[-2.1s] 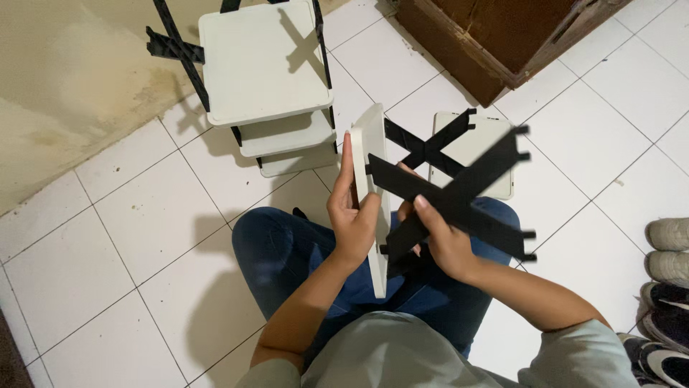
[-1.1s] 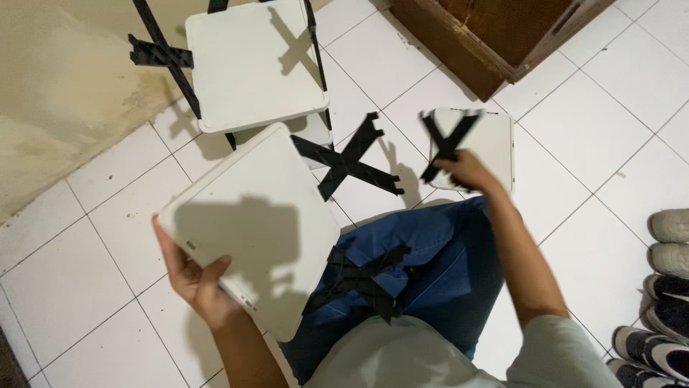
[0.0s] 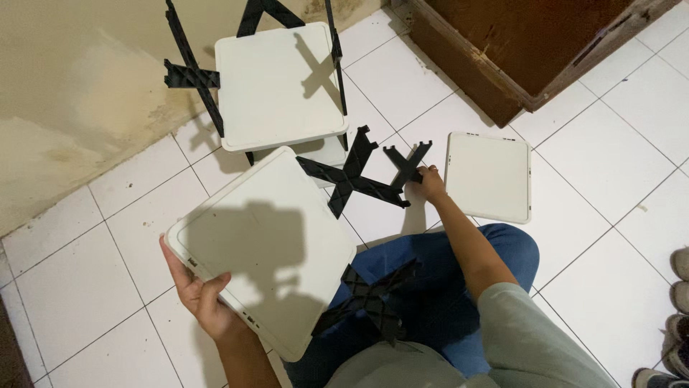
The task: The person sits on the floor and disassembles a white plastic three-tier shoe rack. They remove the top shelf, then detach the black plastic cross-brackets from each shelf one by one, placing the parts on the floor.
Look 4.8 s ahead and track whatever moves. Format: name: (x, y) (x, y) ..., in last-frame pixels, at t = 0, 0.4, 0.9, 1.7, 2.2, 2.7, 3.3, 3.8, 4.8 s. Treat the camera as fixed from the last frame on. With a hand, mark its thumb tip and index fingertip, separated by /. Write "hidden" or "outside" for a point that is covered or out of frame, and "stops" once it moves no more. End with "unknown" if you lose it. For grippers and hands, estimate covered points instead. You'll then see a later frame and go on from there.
white square shelf panel: (264, 250) (269, 248) (301, 232) (376, 195) (390, 201) (391, 196) (396, 199) (399, 202) (393, 193)
black plastic cross-bracket: (407, 167) (402, 172) (411, 186) stops
black plastic cross-bracket: (350, 179) (359, 179) (399, 188) (449, 210) (451, 251) (450, 250) (454, 256) (457, 261) (445, 250)
black plastic cross-bracket: (368, 296) (375, 299) (370, 293) (454, 161) (469, 137) (484, 125) (490, 124) (497, 133) (494, 134)
left hand: (226, 280)/(168, 237) (234, 275)/(177, 230) (276, 287)/(239, 239) (331, 225)/(344, 185) (390, 235)/(396, 160) (383, 232)/(392, 161) (390, 233)/(392, 171) (392, 235)/(399, 169) (382, 227)/(399, 158)
right hand: (408, 182)/(415, 168) (406, 186)/(411, 174) (416, 145)/(387, 173) (447, 238)/(429, 207) (442, 275)/(416, 208) (439, 275)/(421, 193) (444, 285)/(424, 204) (445, 291)/(425, 198) (424, 280)/(419, 186)

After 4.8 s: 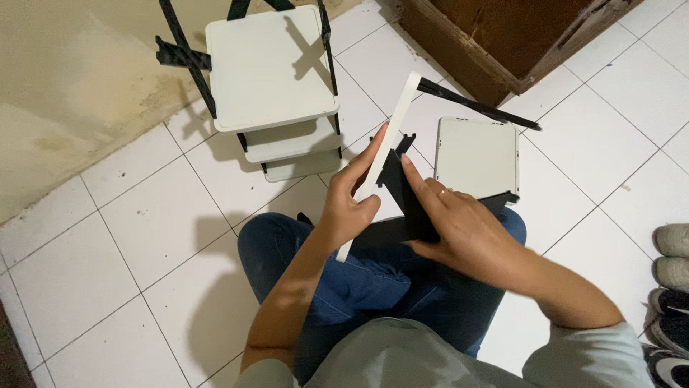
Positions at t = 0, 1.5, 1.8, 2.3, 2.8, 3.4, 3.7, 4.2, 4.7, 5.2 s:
white square shelf panel: (379, 166) (376, 156) (367, 149) (374, 154) (330, 179) (276, 221) (273, 233) (272, 227) (272, 231) (288, 229)
black plastic cross-bracket: (428, 219) hidden (440, 188) (453, 178) (573, 136) (427, 134) (411, 134) (394, 151) stops
black plastic cross-bracket: (474, 105) (461, 68) (424, 48) (421, 63) (360, 65) (292, 109) (284, 124) (279, 118) (281, 122) (321, 127)
left hand: (369, 200)/(383, 131) (362, 187)/(351, 113) (376, 175)/(343, 110) (394, 194)/(351, 116) (320, 236)/(269, 162) (253, 284)/(203, 214) (241, 286)/(199, 215) (240, 280)/(195, 212) (241, 281)/(197, 214) (267, 284)/(236, 215)
right hand: (409, 249)/(403, 158) (406, 178)/(386, 169) (396, 224)/(389, 218) (420, 195)/(406, 211) (524, 165)/(506, 174) (417, 171)/(420, 163) (413, 166)/(416, 153) (410, 171)/(404, 162) (407, 168)/(409, 163) (410, 152)/(402, 153)

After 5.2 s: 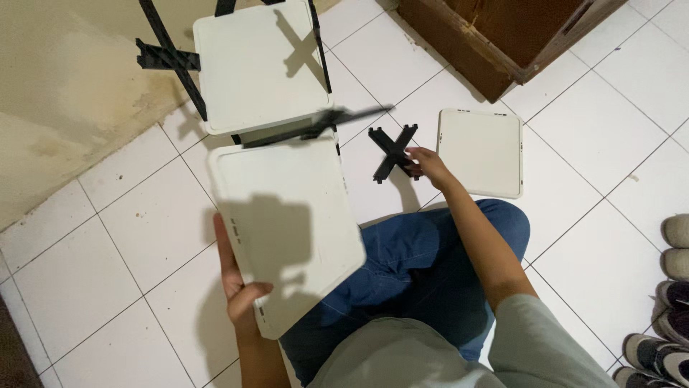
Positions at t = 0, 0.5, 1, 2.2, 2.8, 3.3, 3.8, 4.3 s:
white square shelf panel: (286, 232) (337, 212) (363, 196) (374, 144) (392, 182) (374, 181) (362, 169) (387, 168)
black plastic cross-bracket: (318, 125) (411, 178) (428, 204) (425, 237) (438, 273) (427, 213) (440, 157) (479, 163)
left hand: (266, 288)/(233, 219) (313, 298)/(317, 246) (332, 222)/(320, 164) (373, 214)/(412, 153) (376, 238)/(405, 161) (359, 206)/(330, 120) (380, 188)/(317, 128) (408, 194)/(348, 121)
right hand: (411, 146)/(403, 147) (443, 177)/(391, 147) (429, 230)/(404, 156) (414, 230)/(417, 204) (419, 232)/(435, 233) (416, 225)/(398, 198) (407, 194)/(393, 200) (449, 195)/(428, 205)

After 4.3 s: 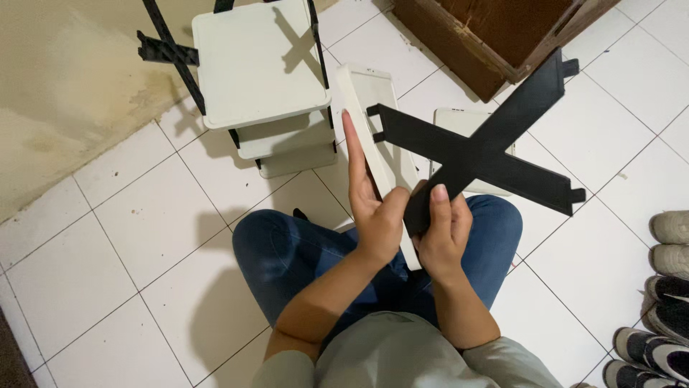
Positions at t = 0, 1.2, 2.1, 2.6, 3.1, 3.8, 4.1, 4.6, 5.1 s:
white square shelf panel: (380, 162) (385, 161) (389, 166) (385, 156) (415, 147) (409, 134) (411, 130) (448, 144) (449, 157)
black plastic cross-bracket: (470, 158) (481, 162) (494, 166) (474, 136) (487, 118) (491, 136) (490, 140) (526, 187) (523, 206)
left hand: (401, 188)/(342, 115) (406, 197)/(345, 135) (414, 198)/(364, 136) (411, 171)/(353, 122) (415, 187)/(389, 126) (406, 212)/(394, 139) (404, 205)/(400, 138) (405, 221)/(419, 146) (394, 221)/(428, 149)
right hand: (441, 190)/(421, 200) (448, 193)/(432, 208) (468, 195)/(445, 216) (452, 162)/(438, 182) (438, 155)/(428, 157) (411, 165)/(410, 191) (419, 159)/(416, 195) (436, 177)/(423, 198) (436, 181)/(420, 200)

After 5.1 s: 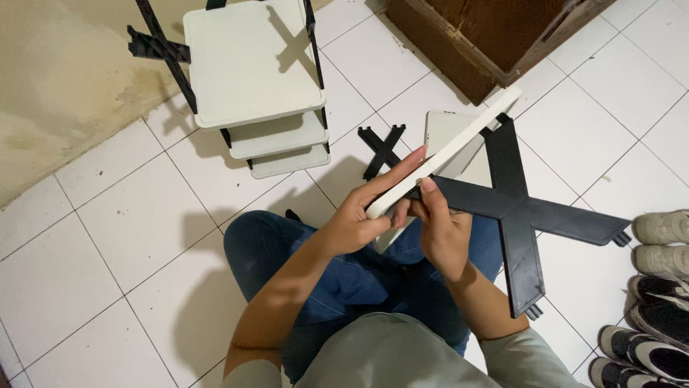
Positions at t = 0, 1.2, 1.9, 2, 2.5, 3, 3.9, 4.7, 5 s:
white square shelf panel: (441, 160) (428, 150) (353, 137) (324, 138) (250, 168) (246, 177) (245, 186) (314, 166) (390, 171)
black plastic cross-bracket: (515, 208) (479, 217) (519, 210) (509, 194) (453, 143) (422, 127) (381, 150) hidden hidden
left hand: (388, 224)/(421, 151) (367, 213)/(410, 167) (309, 189)/(300, 133) (284, 190)/(262, 132) (204, 234)/(151, 199) (194, 249)/(144, 220) (195, 259)/(144, 230) (254, 231)/(217, 201) (307, 197)/(293, 159)
right hand: (429, 183)/(413, 202) (414, 197)/(392, 167) (441, 204)/(408, 197) (431, 194)/(408, 191) (427, 161)/(435, 165) (409, 157)/(415, 150) (392, 171)/(401, 159) (393, 160)/(397, 152) (485, 166)/(450, 160)

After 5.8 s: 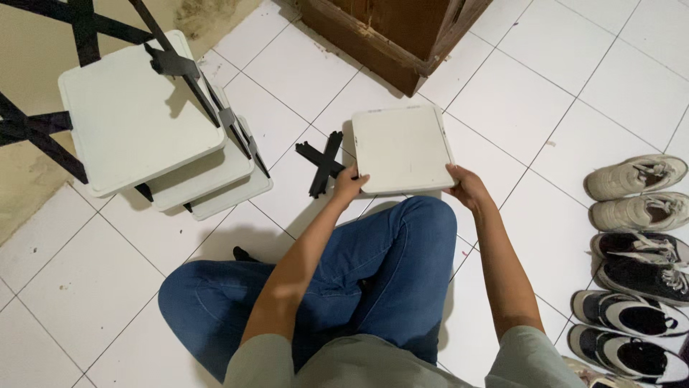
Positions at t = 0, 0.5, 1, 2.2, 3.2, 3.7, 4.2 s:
white square shelf panel: (402, 149) (410, 149) (405, 146) (388, 160) stops
left hand: (370, 175)/(365, 164) (381, 179)/(372, 156) (378, 178)/(369, 153) (142, 207)/(123, 194) (115, 170)/(106, 166) (122, 163)/(112, 166) (208, 158)/(198, 146)
right hand: (449, 161)/(440, 165) (450, 160)/(448, 156) (442, 160)/(448, 158) (313, 153)/(307, 117) (218, 122)/(217, 85) (220, 110)/(193, 76) (212, 109)/(213, 92)

